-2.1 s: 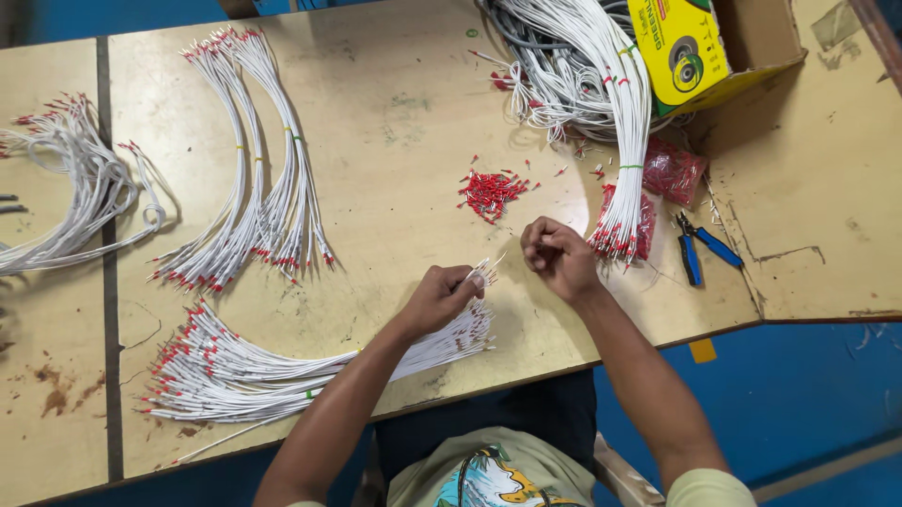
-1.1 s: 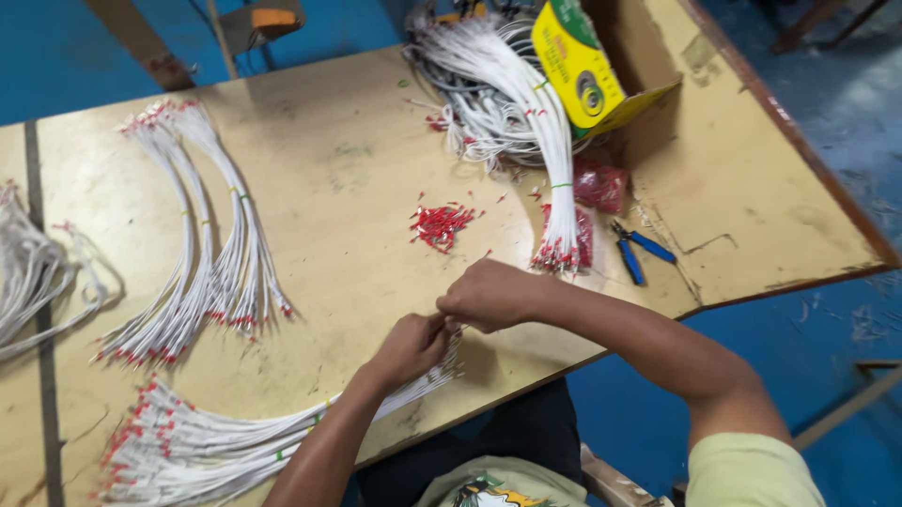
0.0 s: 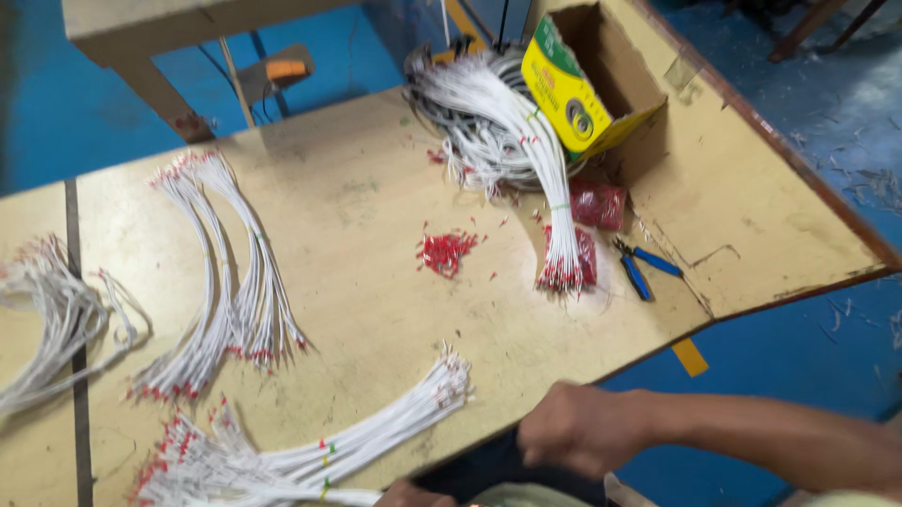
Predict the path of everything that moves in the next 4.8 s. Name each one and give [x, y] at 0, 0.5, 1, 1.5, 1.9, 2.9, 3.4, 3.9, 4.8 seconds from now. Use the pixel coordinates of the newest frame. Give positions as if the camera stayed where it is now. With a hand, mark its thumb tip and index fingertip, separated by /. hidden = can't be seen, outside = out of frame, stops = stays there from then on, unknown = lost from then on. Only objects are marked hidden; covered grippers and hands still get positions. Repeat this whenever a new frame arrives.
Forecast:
small bundle of white wires with yellow tie: [324, 493] [337, 467] [338, 475] outside [352, 505] [342, 445] [344, 443] [345, 444] [323, 447]
left hand: [453, 491]/[447, 497] [477, 413]/[466, 427] [478, 452]/[476, 455] outside outside [442, 356]/[451, 369] [457, 361]/[453, 366] [467, 376]/[461, 371] [399, 337]/[422, 348]
right hand: [534, 459]/[547, 453] [507, 356]/[515, 380] [497, 444]/[502, 439] outside [576, 474]/[597, 482] unknown

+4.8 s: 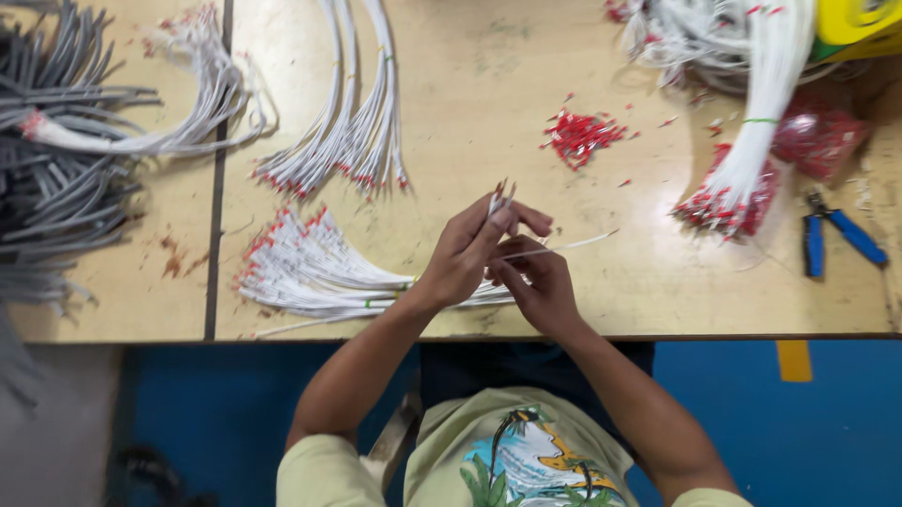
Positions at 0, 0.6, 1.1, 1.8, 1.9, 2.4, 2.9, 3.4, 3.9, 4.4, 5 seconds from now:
left hand: [504, 207]/[523, 228] [478, 201]/[489, 226] [519, 226]/[538, 229] [534, 225]/[544, 232] [533, 218]/[543, 225] [537, 189]/[537, 190] [538, 209]/[530, 206] [540, 215]/[530, 207] [539, 213]/[528, 207] [540, 212]/[531, 205] [541, 210]/[534, 198]
right hand: [497, 266]/[490, 262] [464, 288]/[460, 288] [506, 264]/[498, 273] [547, 258]/[539, 259] [587, 227]/[586, 221] [625, 187]/[633, 187] [573, 178]/[572, 171] [571, 188]/[569, 181] [570, 190]/[568, 184] [564, 195]/[563, 188] [601, 180]/[605, 172]

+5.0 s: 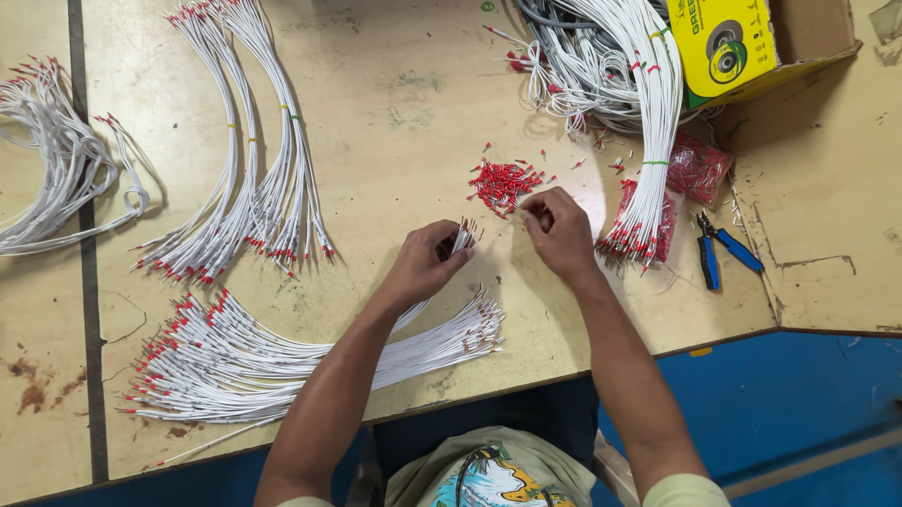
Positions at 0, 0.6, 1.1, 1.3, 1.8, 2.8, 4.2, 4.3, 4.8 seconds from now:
red wire ferrule: [519, 208] [500, 211] [481, 230] [480, 232] [480, 235] hidden hidden hidden hidden
right hand: [523, 215]/[525, 207] [503, 217]/[509, 216] [499, 225]/[498, 219] [496, 228]/[496, 223] [496, 231]/[498, 223] [499, 231]/[500, 213] [498, 225]/[497, 216] stops

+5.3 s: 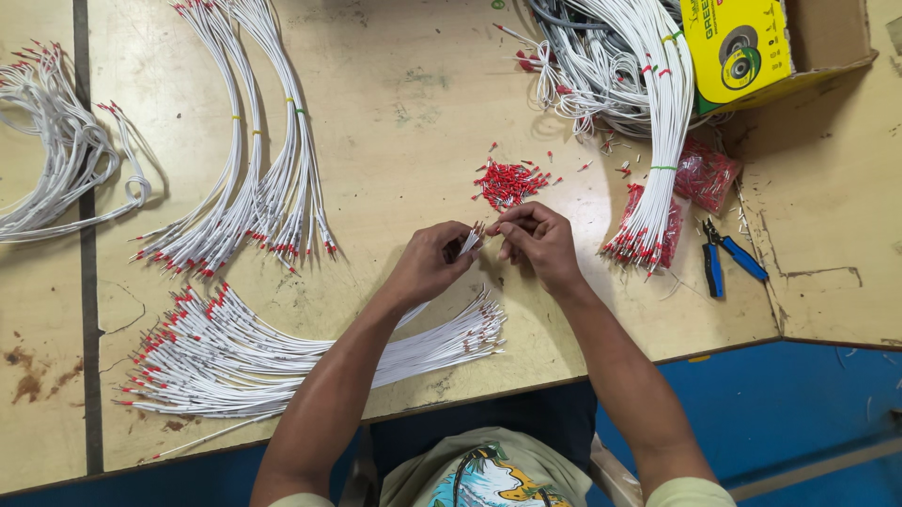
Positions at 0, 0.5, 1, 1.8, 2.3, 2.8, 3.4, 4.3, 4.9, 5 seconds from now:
red wire ferrule: hidden hidden hidden hidden hidden [523, 204] [512, 216] [488, 230] hidden hidden
right hand: [505, 225]/[505, 218] [491, 242]/[492, 240] [505, 224]/[503, 216] [503, 226]/[502, 213] [498, 232]/[498, 212] [525, 205]/[528, 197] [512, 217]/[518, 217] [498, 233]/[499, 223] [507, 215]/[516, 211] [501, 217]/[510, 213]

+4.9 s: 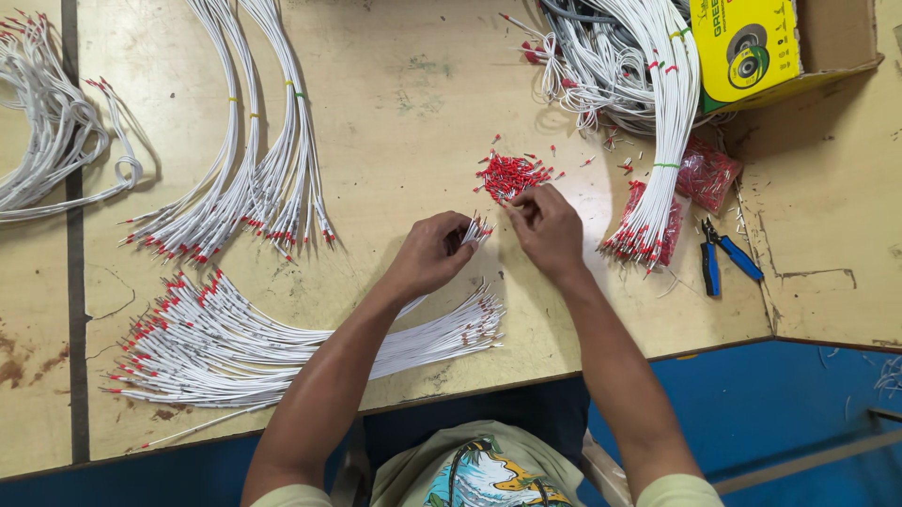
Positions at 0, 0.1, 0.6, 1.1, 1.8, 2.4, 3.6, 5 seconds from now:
red wire ferrule: [505, 203] [499, 205] [504, 212] [488, 224] [484, 229] hidden hidden hidden
red wire ferrule: hidden hidden hidden hidden hidden [518, 199] [497, 220] [487, 231]
right hand: [508, 210]/[517, 206] [501, 211]/[511, 208] [509, 217]/[509, 206] [504, 219]/[503, 213] [497, 229]/[496, 224] [521, 203]/[533, 197] [506, 220]/[499, 213] [495, 233]/[494, 228]

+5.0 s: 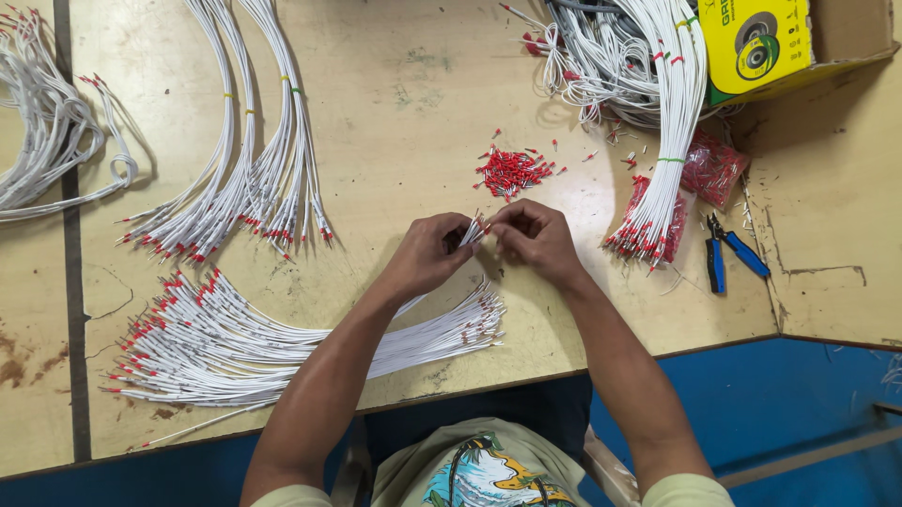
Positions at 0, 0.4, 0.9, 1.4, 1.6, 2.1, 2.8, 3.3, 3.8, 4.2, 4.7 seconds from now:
red wire ferrule: hidden hidden hidden [512, 199] [505, 206] [490, 218] hidden hidden hidden hidden hidden
red wire ferrule: hidden hidden hidden hidden hidden hidden [532, 231] [529, 223] [525, 220] [495, 220] [494, 225]
right hand: [495, 229]/[494, 224] [520, 206]/[527, 202] [507, 206]/[516, 205] [514, 195]/[522, 200] [507, 211]/[506, 194] [503, 216]/[503, 208] [533, 199]/[531, 196] [533, 226]/[544, 225] [530, 226]/[538, 223] [500, 224]/[495, 217] [506, 222]/[506, 215]

